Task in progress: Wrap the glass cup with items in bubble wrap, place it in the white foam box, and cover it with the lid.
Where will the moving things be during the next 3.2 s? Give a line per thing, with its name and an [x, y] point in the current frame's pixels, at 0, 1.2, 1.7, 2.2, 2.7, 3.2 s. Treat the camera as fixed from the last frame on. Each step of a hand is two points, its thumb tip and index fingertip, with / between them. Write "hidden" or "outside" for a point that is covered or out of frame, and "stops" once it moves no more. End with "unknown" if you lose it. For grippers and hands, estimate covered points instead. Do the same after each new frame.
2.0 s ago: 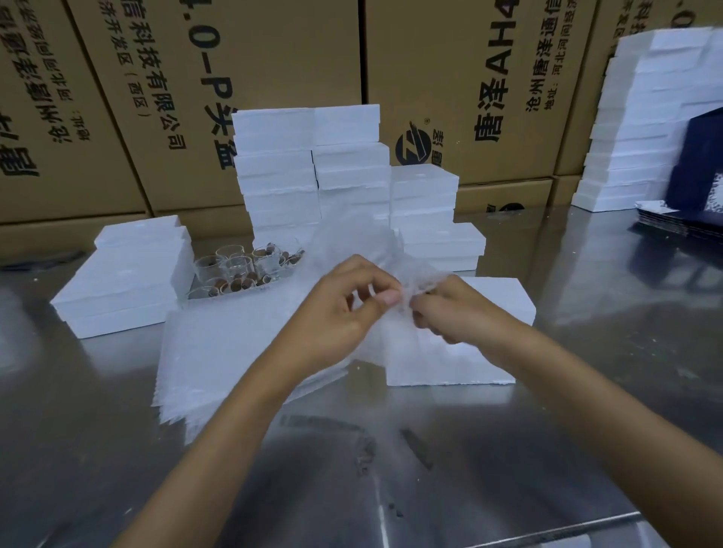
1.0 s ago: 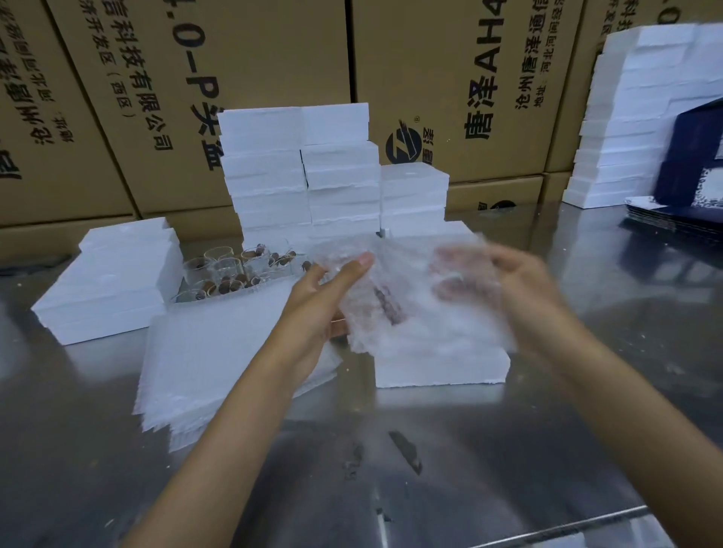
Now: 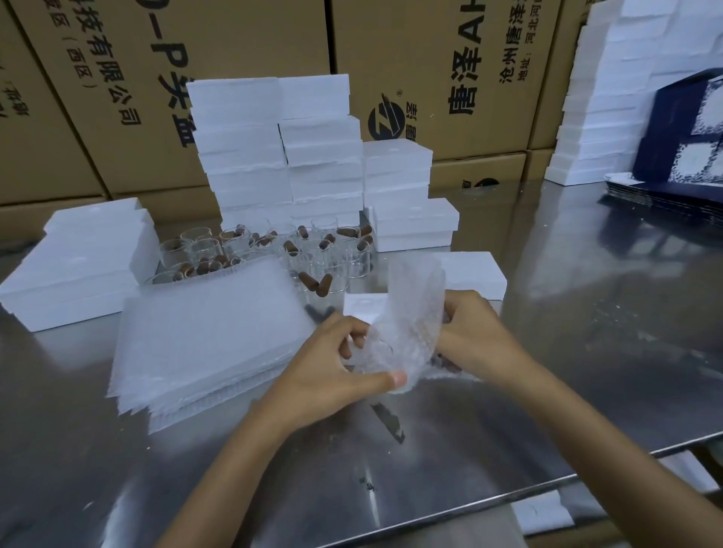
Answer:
glass cup with wooden handle: [394, 358] [387, 364] [379, 359] [371, 265] [377, 297] [379, 301]
bubble wrap sheet: [407, 322] [387, 354] [380, 355] [381, 263] [385, 296] [389, 301]
white foam box base: [378, 311] [378, 311] [378, 311] [378, 311] [378, 311] [402, 324]
white foam lid: [461, 275] [461, 275] [461, 275] [461, 275] [446, 268] [403, 257]
left hand: [404, 375]/[381, 338] [366, 352]/[374, 360] [392, 377]/[385, 355] [388, 273]/[361, 242] [383, 305]/[374, 269] [333, 276]/[345, 267]
right hand: [408, 332]/[422, 336] [392, 376]/[384, 359] [396, 380]/[380, 351] [481, 286]/[487, 255] [455, 299]/[457, 251] [411, 291]/[400, 219]

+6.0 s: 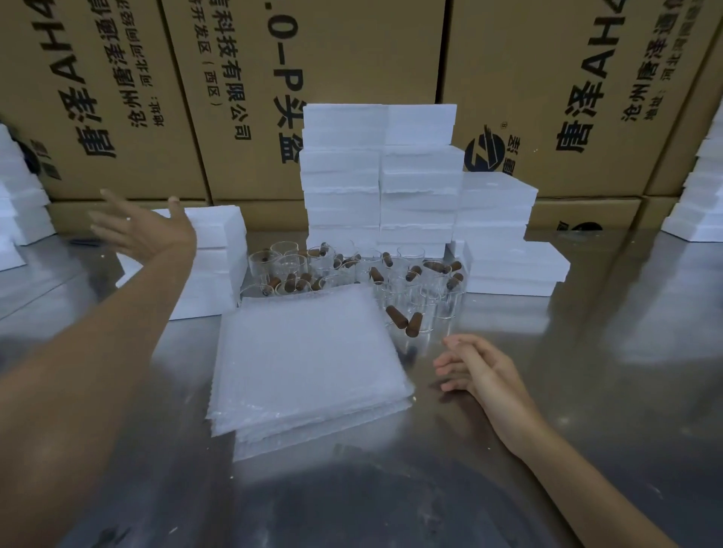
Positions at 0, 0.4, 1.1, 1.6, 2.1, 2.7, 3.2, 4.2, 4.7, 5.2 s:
white foam box base: [509, 285] [509, 285] [517, 283] [553, 320] [597, 391] stops
white foam lid: [515, 261] [515, 261] [521, 258] [558, 287] [604, 325] [559, 319] [554, 327] stops
glass cup with wooden handle: [420, 308] [420, 308] [420, 308] [420, 308] [420, 308] [420, 308] [423, 312] [425, 337] [447, 326] [426, 339]
bubble wrap sheet: [307, 354] [307, 354] [307, 354] [307, 354] [307, 354] [307, 354] [312, 351] [402, 333] [458, 306] [469, 326]
left hand: [169, 203]/[100, 201] [342, 222]/[330, 196] [477, 280]/[470, 243] [500, 313]/[493, 271] [506, 331]/[505, 304] [413, 288]/[425, 291] [367, 316]/[343, 325] [397, 278]/[407, 288] [395, 267]/[375, 226] [435, 296]/[403, 274]
right hand: [452, 346]/[443, 347] [465, 339]/[460, 333] [549, 295]/[583, 271] [583, 321]/[593, 304] [639, 359]/[631, 331] [582, 311]/[578, 294] [408, 292]/[428, 279] [439, 328]/[434, 335] [446, 295]/[423, 299] [450, 329]/[448, 306]

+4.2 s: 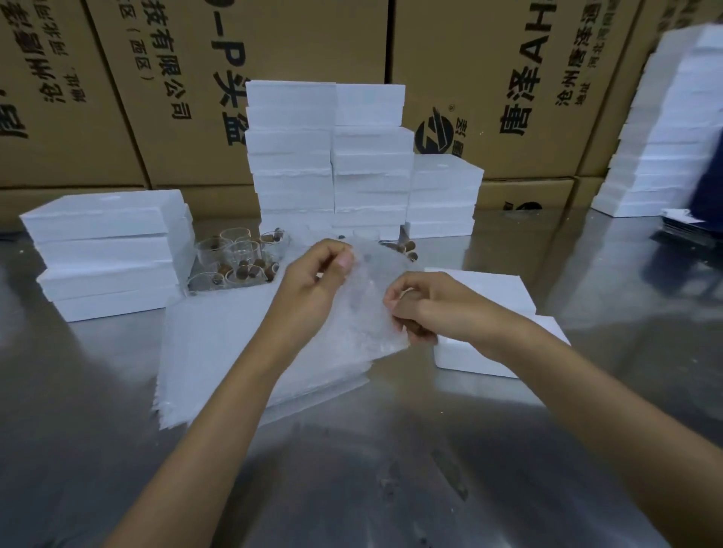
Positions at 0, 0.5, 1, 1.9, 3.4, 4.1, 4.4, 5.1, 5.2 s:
glass cup with wooden handle: [376, 311] [396, 298] [376, 312] [439, 359] [424, 380] [424, 379] [431, 376] [431, 339] [428, 341]
bubble wrap sheet: [350, 305] [402, 274] [412, 293] [474, 326] [429, 369] [429, 369] [435, 366] [444, 332] [440, 336]
left hand: [347, 255]/[358, 265] [344, 244]/[322, 203] [384, 269]/[356, 253] [452, 378]/[423, 335] [414, 363]/[420, 388] [422, 357]/[417, 364] [434, 361]/[422, 373] [441, 346]/[420, 304] [438, 349]/[418, 306]
right hand: [391, 303]/[387, 310] [396, 270]/[374, 275] [401, 302]/[398, 280] [470, 313]/[474, 310] [430, 383]/[424, 370] [433, 380]/[419, 375] [445, 375]/[429, 361] [497, 345]/[501, 315] [483, 351]/[498, 309]

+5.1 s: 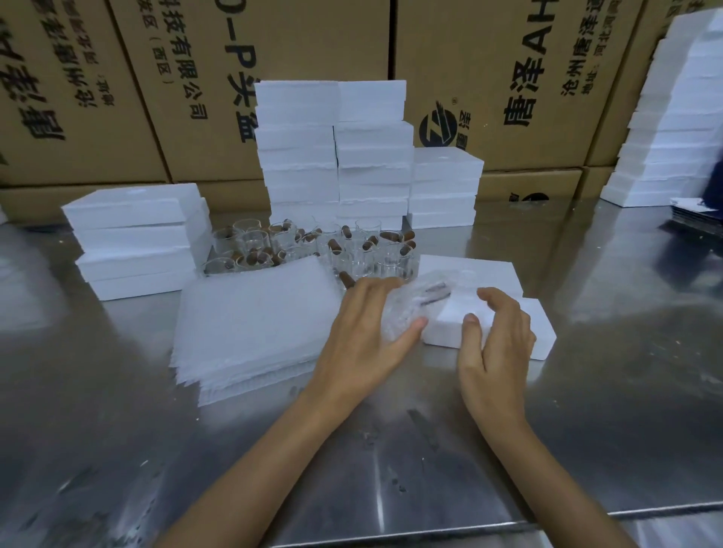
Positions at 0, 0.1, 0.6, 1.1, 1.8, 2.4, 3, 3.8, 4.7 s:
white foam box base: [489, 327] [489, 327] [489, 327] [489, 327] [489, 327] [491, 334] [472, 329] [219, 265] [142, 309]
white foam lid: [472, 276] [472, 276] [472, 276] [472, 276] [489, 241] [490, 298] [477, 294] [212, 222] [129, 275]
glass cup with wooden handle: [407, 310] [404, 312] [429, 313] [467, 306] [466, 302] hidden hidden hidden hidden
bubble wrap sheet: [417, 303] [414, 307] [435, 311] [477, 304] [478, 302] hidden hidden hidden hidden
left hand: [419, 319]/[402, 282] [416, 321]/[401, 284] [436, 324]/[440, 282] [478, 309]/[467, 276] [431, 243]/[431, 226] [445, 285]/[443, 268] [432, 270]/[417, 248] [149, 209]/[147, 218] [83, 261]/[45, 279]
right hand: [471, 319]/[477, 293] [458, 324]/[474, 287] [455, 326]/[447, 305] [495, 313]/[487, 297] [570, 264]/[553, 252] [544, 301]/[549, 295] [530, 310]/[523, 289] [233, 201]/[269, 200] [153, 272]/[173, 268]

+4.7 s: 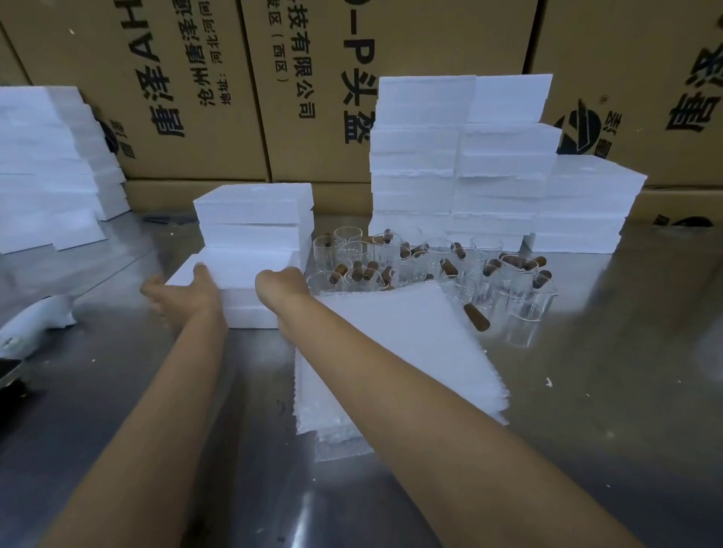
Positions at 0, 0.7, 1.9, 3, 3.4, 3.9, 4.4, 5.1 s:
white foam box base: [239, 313] [220, 310] stops
white foam box base: [505, 166] [505, 166] [506, 165] [613, 278] [634, 418] [606, 412] stops
white foam lid: [509, 139] [509, 139] [516, 136] [644, 238] [674, 367] [671, 331] [705, 354] [705, 354]
glass cup with wooden handle: [526, 307] [526, 307] [526, 307] [526, 307] [526, 307] [526, 307] [526, 307] [503, 299]
left hand: [198, 264]/[162, 278] [452, 228]/[437, 200] [464, 162]/[452, 148] [556, 254]/[551, 236] [577, 391]/[579, 374] [600, 332]/[590, 352] [525, 298]/[542, 297] [431, 305]/[441, 311]
right hand: [267, 286]/[282, 281] [469, 234]/[457, 232] [558, 162]/[566, 135] [693, 269]/[688, 241] outside outside/[718, 343] [605, 299]/[596, 279] [517, 272]/[514, 287]

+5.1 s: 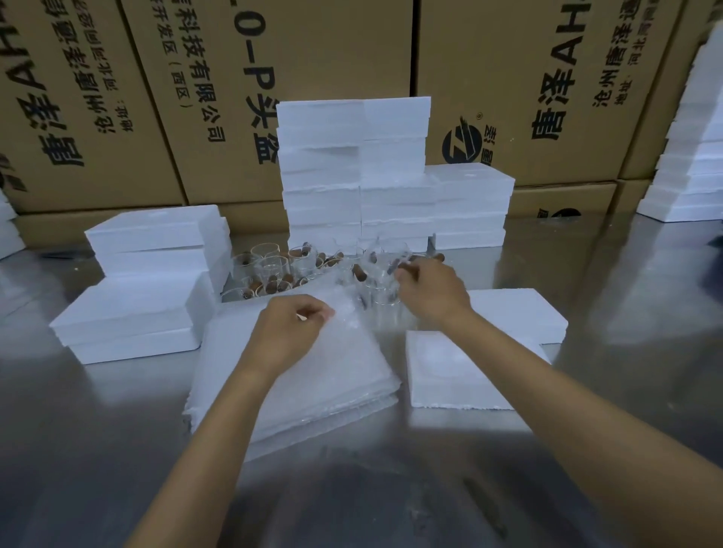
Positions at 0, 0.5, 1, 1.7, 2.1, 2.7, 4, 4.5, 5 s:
glass cup with wooden handle: [390, 294] [392, 314] [405, 308] [433, 318] [425, 314] [391, 302] [437, 417] [436, 425] [443, 429]
bubble wrap sheet: [294, 350] [342, 343] [373, 272] [451, 294] [487, 311] [455, 300] [448, 402] [449, 428] [459, 432]
left hand: [326, 306]/[336, 311] [362, 274]/[377, 283] [404, 274]/[426, 278] [375, 252]/[385, 214] [394, 308]/[403, 280] [408, 287]/[382, 263] [426, 406]/[434, 381] [434, 414]/[429, 439] [465, 441]/[443, 445]
right hand: [401, 268]/[402, 282] [413, 308]/[422, 319] [428, 304]/[424, 320] [451, 305]/[431, 296] [447, 313]/[427, 300] [522, 267]/[507, 253] [478, 420]/[466, 425] [465, 446]/[453, 423] [486, 446]/[470, 419]

